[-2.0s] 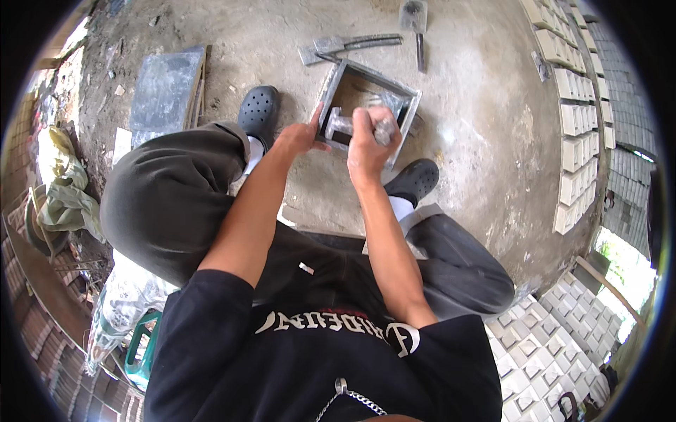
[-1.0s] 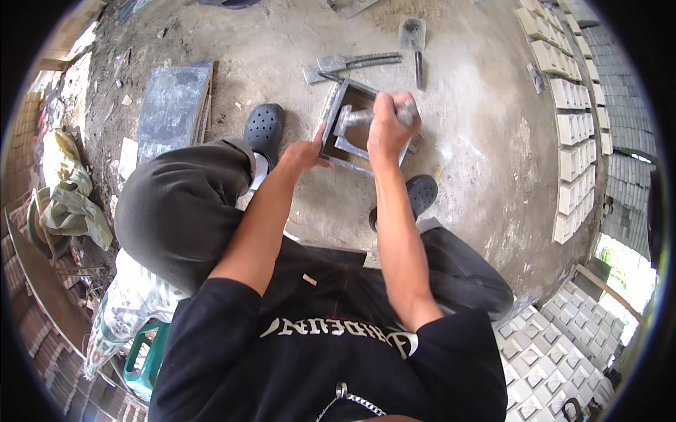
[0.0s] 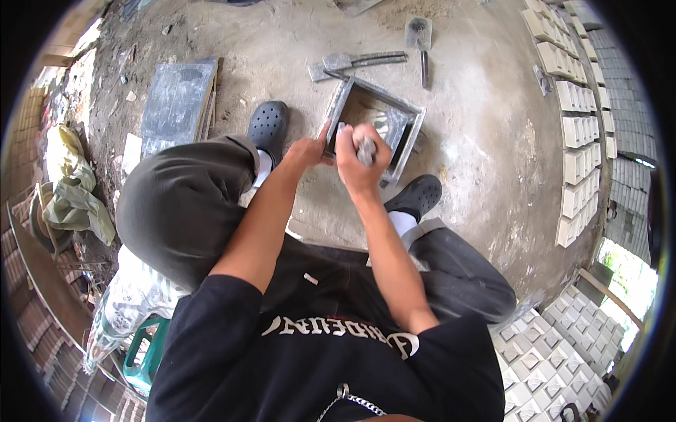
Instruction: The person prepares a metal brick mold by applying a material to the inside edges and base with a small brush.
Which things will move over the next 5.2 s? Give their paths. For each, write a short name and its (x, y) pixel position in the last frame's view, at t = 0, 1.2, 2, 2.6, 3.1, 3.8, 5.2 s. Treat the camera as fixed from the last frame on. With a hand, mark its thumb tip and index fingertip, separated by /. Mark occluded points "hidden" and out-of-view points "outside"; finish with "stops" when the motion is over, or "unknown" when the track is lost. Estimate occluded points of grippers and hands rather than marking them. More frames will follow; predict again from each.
long metal tamper with flat head: (359, 145) (394, 100) (400, 93) (398, 92) (398, 96) (390, 110) (440, 174)
right hand: (346, 129)/(357, 149) (401, 79)/(408, 98) (404, 72)/(413, 91) (400, 72)/(408, 90) (401, 77)/(409, 96) (394, 91)/(402, 112) (449, 151)/(439, 172)

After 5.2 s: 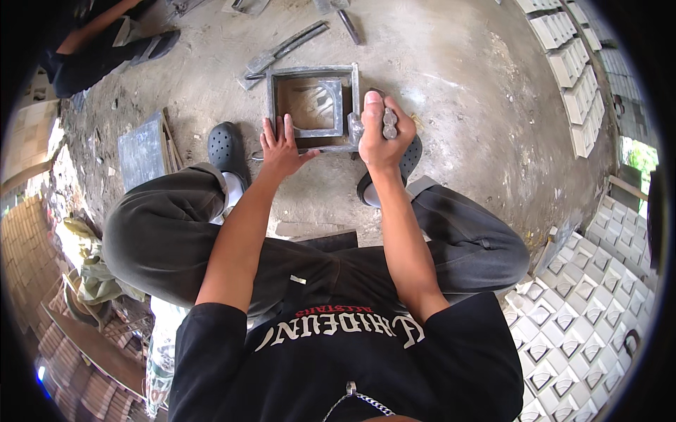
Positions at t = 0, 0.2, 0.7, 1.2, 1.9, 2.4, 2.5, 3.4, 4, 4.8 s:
long metal tamper with flat head: (373, 126) (365, 124) (376, 130) (366, 132) (369, 125) (373, 130) (375, 130) (368, 120) (371, 98) (370, 75)
right hand: (369, 97)/(373, 124) (366, 101)/(369, 121) (394, 104)/(389, 125) (365, 107)/(370, 128) (369, 100)/(373, 123) (382, 107)/(383, 129) (381, 108)/(385, 131) (365, 95)/(371, 117) (365, 74)/(370, 95) (366, 46)/(370, 62)

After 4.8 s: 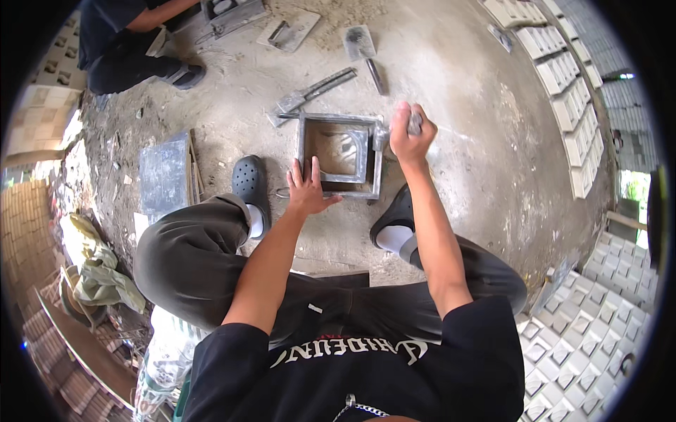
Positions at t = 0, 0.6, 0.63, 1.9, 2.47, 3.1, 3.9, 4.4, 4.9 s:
long metal tamper with flat head: (398, 131) (390, 120) (390, 125) (393, 129) (396, 123) (388, 119) (413, 128) (403, 101) (382, 110)
right hand: (397, 103)/(399, 118) (389, 97)/(392, 111) (390, 100)/(393, 114) (395, 111)/(397, 122) (395, 102)/(398, 116) (384, 101)/(388, 116) (438, 118)/(413, 111) (399, 80)/(389, 99) (371, 89)/(377, 110)

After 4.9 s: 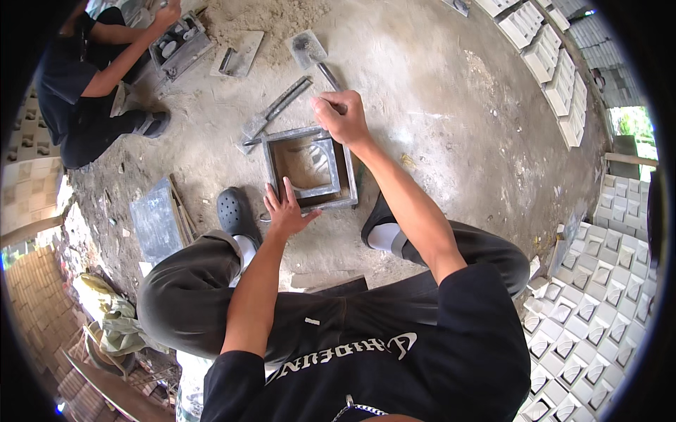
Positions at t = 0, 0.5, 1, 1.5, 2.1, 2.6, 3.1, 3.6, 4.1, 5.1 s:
long metal tamper with flat head: (333, 119) (337, 122) (334, 123) (334, 119) (320, 122) (326, 123) (311, 128) (313, 135) (288, 137) (281, 141)
right hand: (315, 102)/(328, 121) (325, 108)/(335, 123) (327, 110)/(338, 125) (322, 99)/(332, 116) (319, 100)/(324, 118) (319, 105)/(326, 123) (322, 113)/(326, 130) (312, 123)/(317, 135) (283, 119)/(291, 133) (268, 127)/(276, 141)

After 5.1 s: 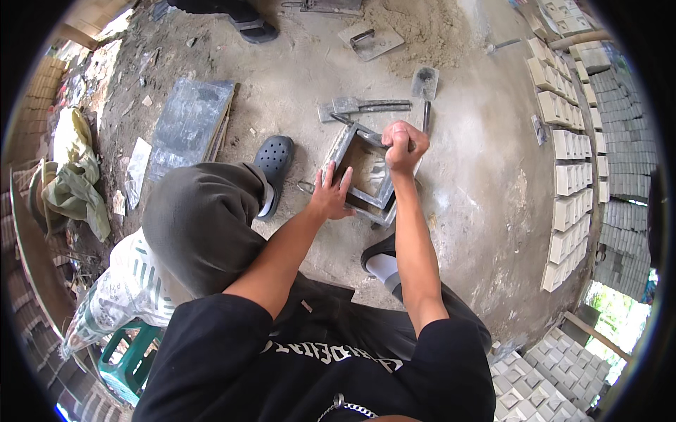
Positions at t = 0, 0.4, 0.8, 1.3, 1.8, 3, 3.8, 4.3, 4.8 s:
long metal tamper with flat head: (393, 141) (384, 138) (387, 139) (392, 139) (402, 144) (413, 146) (468, 180) (425, 172) (427, 174)
left hand: (353, 215)/(347, 169) (355, 212)/(347, 165) (354, 212)/(345, 166) (354, 212)/(346, 166) (352, 214)/(344, 167) (351, 211)/(343, 165) (346, 210)/(338, 163) stops
right hand: (394, 124)/(387, 137) (389, 123)/(383, 135) (393, 123)/(387, 138) (400, 124)/(394, 140) (402, 125)/(393, 140) (412, 127)/(403, 139) (497, 225)/(490, 220) (446, 220)/(437, 204) (391, 197)/(387, 208)

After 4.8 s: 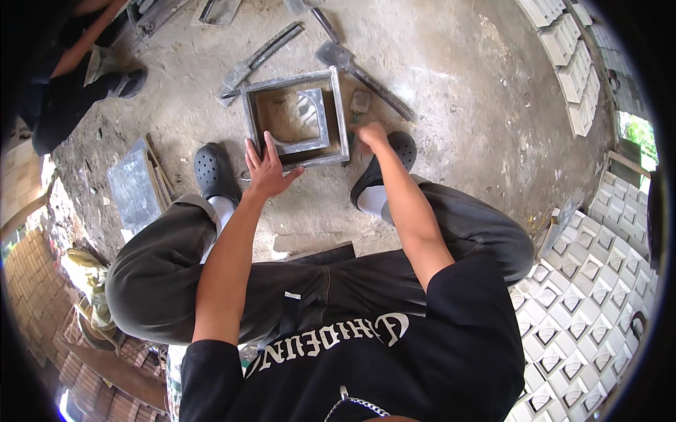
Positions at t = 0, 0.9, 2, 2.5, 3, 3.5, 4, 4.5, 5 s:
small green-handled brush: (360, 118) (372, 120) (316, 171) (322, 164) (330, 169) (320, 165) (318, 167) (320, 165) (311, 174)
left hand: (302, 170)/(265, 134) (304, 162)/(257, 129) (300, 176)/(269, 124) stops
right hand: (353, 123)/(359, 134) (367, 126)/(367, 114) (350, 154)/(352, 173) (350, 146)/(350, 169) (346, 139)/(344, 160) (348, 131)/(343, 156) (348, 133)/(341, 153) (343, 130)/(338, 153) (336, 140)/(330, 161)

